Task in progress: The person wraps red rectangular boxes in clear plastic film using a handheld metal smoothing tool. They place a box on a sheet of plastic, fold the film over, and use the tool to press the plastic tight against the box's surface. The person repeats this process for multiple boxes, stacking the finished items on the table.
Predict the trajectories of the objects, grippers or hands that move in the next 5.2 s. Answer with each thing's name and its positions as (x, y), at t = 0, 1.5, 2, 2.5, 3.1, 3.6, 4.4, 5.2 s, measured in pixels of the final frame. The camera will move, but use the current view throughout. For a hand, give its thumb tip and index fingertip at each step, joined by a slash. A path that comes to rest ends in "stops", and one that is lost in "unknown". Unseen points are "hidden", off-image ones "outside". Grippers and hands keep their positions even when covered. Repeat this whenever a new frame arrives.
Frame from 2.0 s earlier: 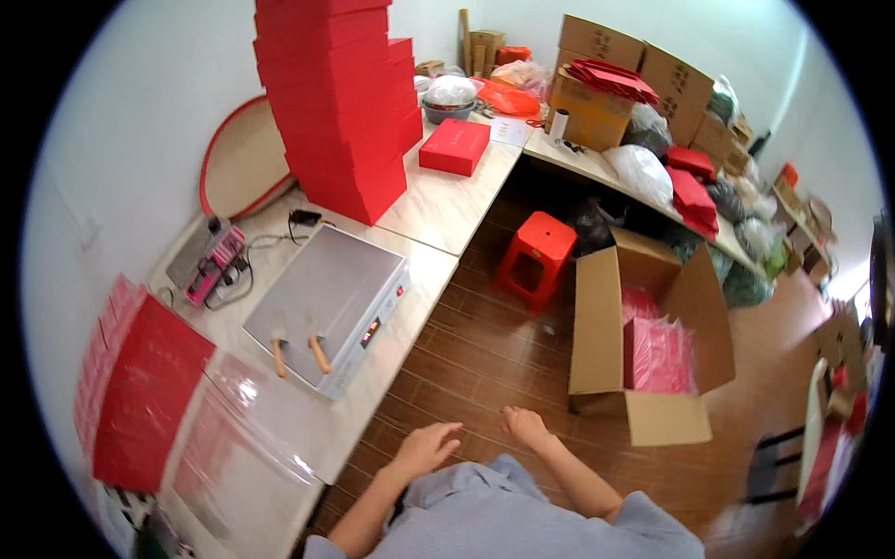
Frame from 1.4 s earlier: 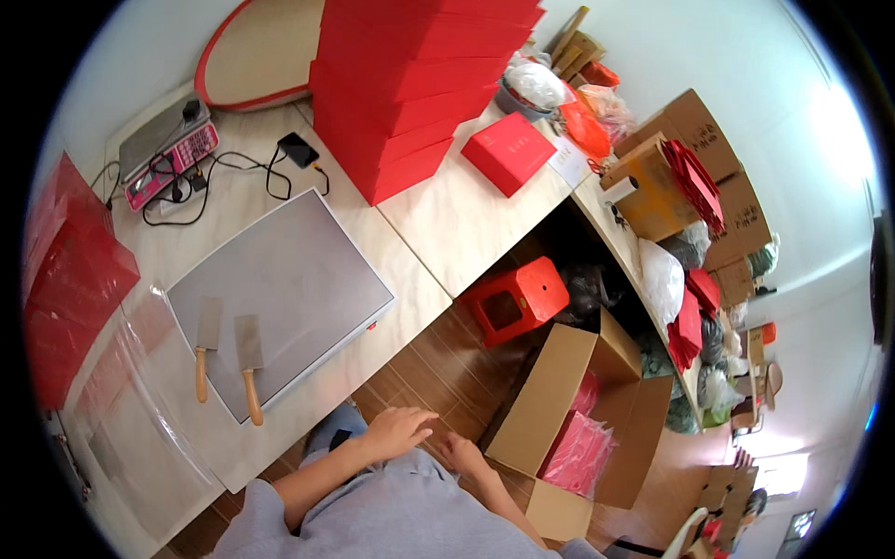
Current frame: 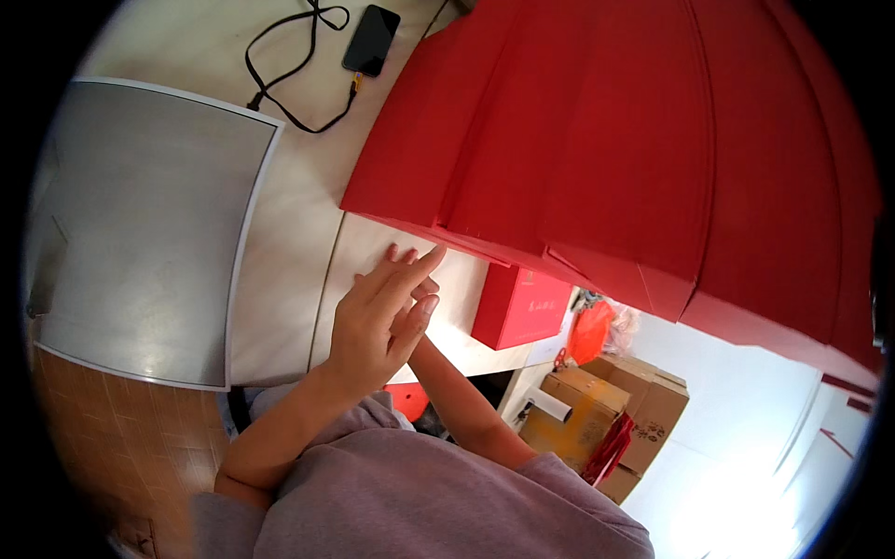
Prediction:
tall stack of red boxes: (615, 161) (615, 161) (615, 161) (615, 161) (615, 161) (615, 161) (615, 161) outside
left hand: (427, 295)/(438, 249) (442, 287)/(455, 242) (445, 300)/(469, 248) (449, 300)/(470, 252) (440, 340)/(455, 328) (377, 381)/(390, 380) (374, 228)/(332, 142) unknown
right hand: (363, 281)/(395, 248) (363, 280)/(392, 265) (358, 278)/(390, 273) (356, 279)/(391, 268) (351, 283)/(393, 252) (354, 279)/(386, 242) (480, 226)/(469, 217) (476, 96)/(462, 86)

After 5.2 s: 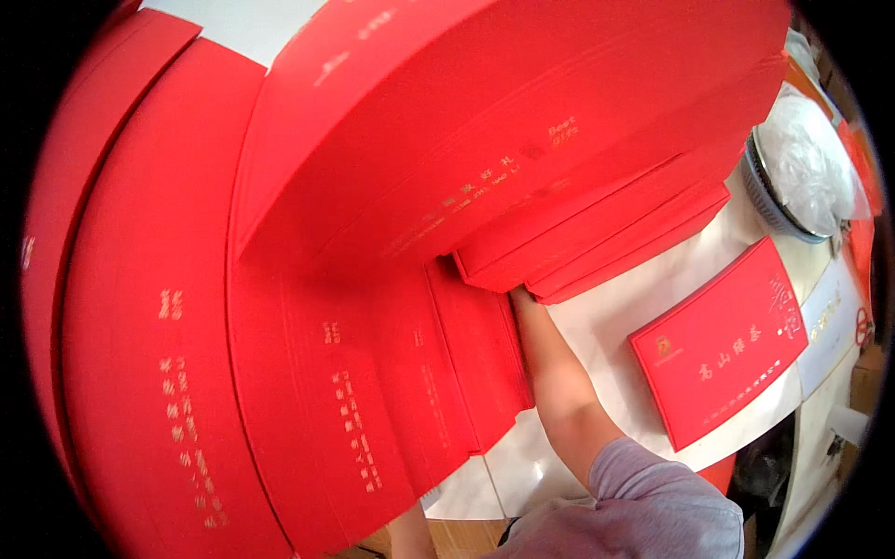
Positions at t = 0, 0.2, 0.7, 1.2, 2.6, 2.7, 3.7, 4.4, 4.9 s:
red gift box with gold lettering: (73, 154) (74, 133) (82, 135) (84, 146) hidden hidden outside outside outside
tall stack of red boxes: (294, 391) (288, 407) (301, 391) (302, 378) (254, 449) stops

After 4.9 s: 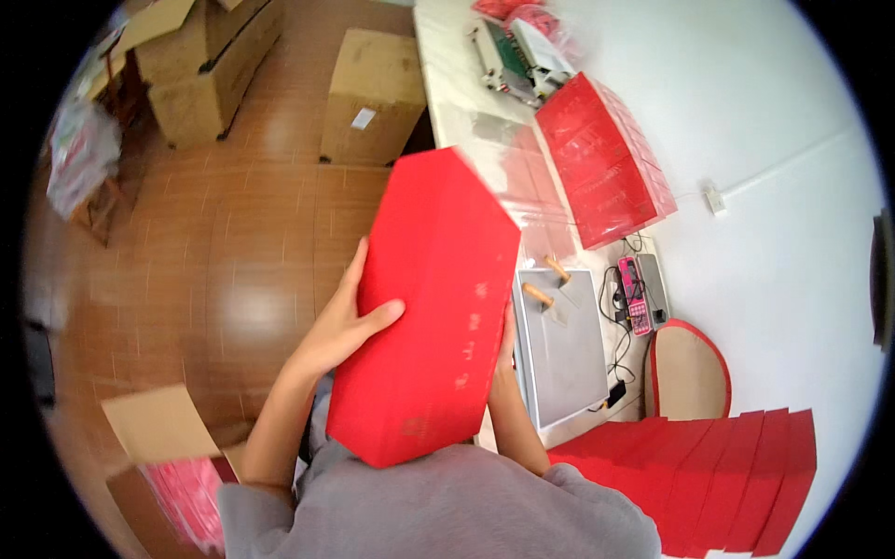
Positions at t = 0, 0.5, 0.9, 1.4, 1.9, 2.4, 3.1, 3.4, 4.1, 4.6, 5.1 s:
red gift box with gold lettering: (427, 307) (404, 222) (454, 155) (515, 191) (533, 190) (530, 183) stops
clear plastic film sheet: (506, 182) (506, 182) (506, 182) (506, 182) (506, 182) (506, 182) (497, 138) (496, 136) (515, 118) (505, 135) (495, 140)
left hand: (398, 303)/(371, 239) (360, 175)/(358, 165) (434, 105)/(427, 111) (502, 141)/(493, 161) (463, 148)/(473, 144) (449, 146)/(461, 128) (457, 136)/(474, 127) (453, 128)/(461, 122) (501, 119)/(493, 126) (496, 140)/(494, 136) (471, 136)/(465, 137)
right hand: (511, 303)/(478, 288) (468, 228)/(447, 235) (504, 172)/(486, 180) (561, 186)/(554, 203) (542, 163)/(569, 184) (533, 160)/(559, 173) (428, 140)/(445, 146) (423, 138)/(445, 147) (487, 121)/(499, 122) (504, 128)/(502, 131) (513, 131)/(511, 134)

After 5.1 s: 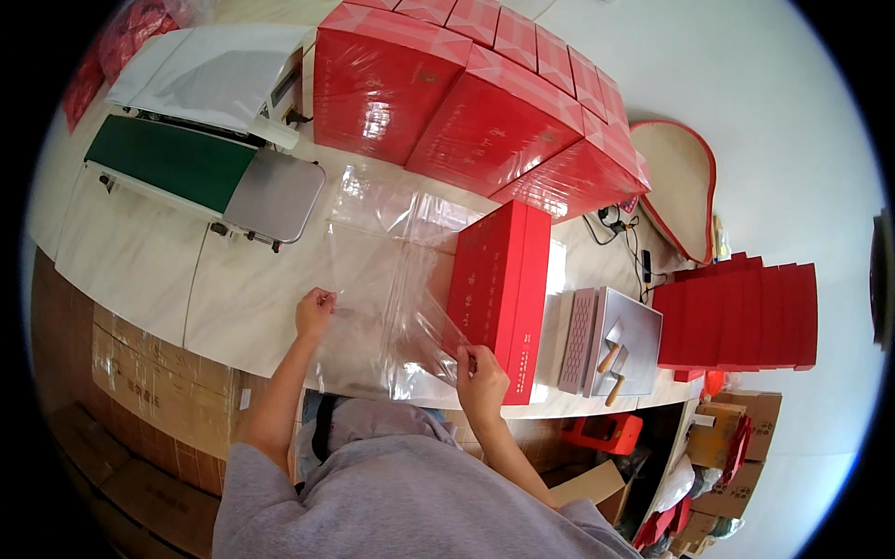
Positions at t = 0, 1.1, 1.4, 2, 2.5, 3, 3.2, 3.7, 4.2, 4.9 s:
red gift box with gold lettering: (499, 298) (499, 298) (499, 298) (499, 298) (499, 298) (502, 304) (497, 300) (501, 304) (607, 318) (613, 301)
clear plastic film sheet: (392, 300) (465, 306) (471, 307) (480, 299) (491, 291) (488, 299) (483, 298) (484, 304) (593, 318) (601, 300)
left hand: (334, 293)/(330, 298) (496, 245)/(482, 220) (513, 224)/(494, 194) (517, 169)/(515, 165) (517, 169)/(507, 157) (507, 254)/(484, 224) (503, 254)/(482, 228) (454, 288)/(435, 277) (408, 315)/(416, 319) (406, 303)/(425, 313)
right hand: (462, 350)/(467, 354) (507, 416)/(496, 422) (508, 418)/(497, 425) (503, 418)/(495, 424) (503, 415)/(492, 427) (528, 392)/(536, 391) (492, 320)/(537, 296) (499, 311)/(553, 282) (648, 326)/(685, 294) (651, 390)/(725, 295)

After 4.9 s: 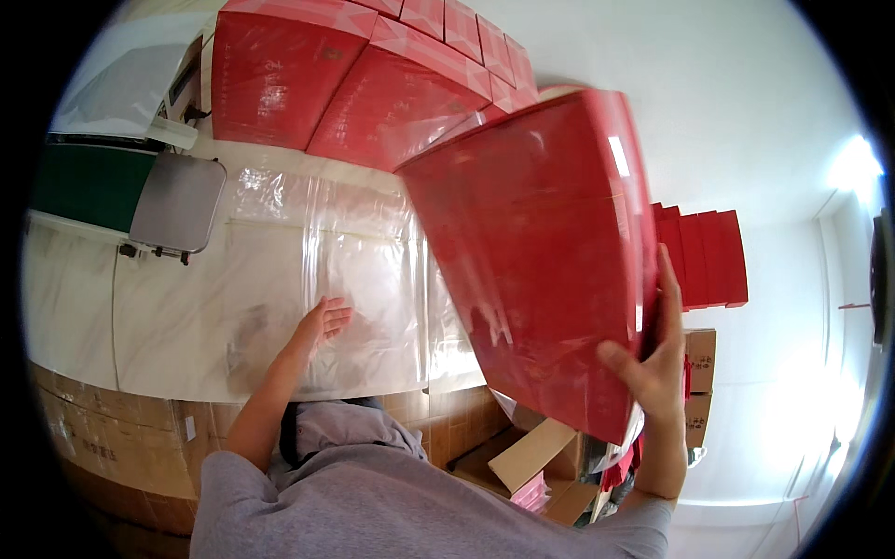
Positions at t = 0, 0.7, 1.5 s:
red gift box with gold lettering: (538, 266) (341, 383) (346, 390)
clear plastic film sheet: (524, 266) (330, 369) (361, 363)
left hand: (323, 294)/(344, 301) (198, 334)/(218, 333) (275, 302)/(297, 271)
right hand: (595, 349)/(656, 250) (383, 417)/(328, 374) (361, 424)/(328, 390)

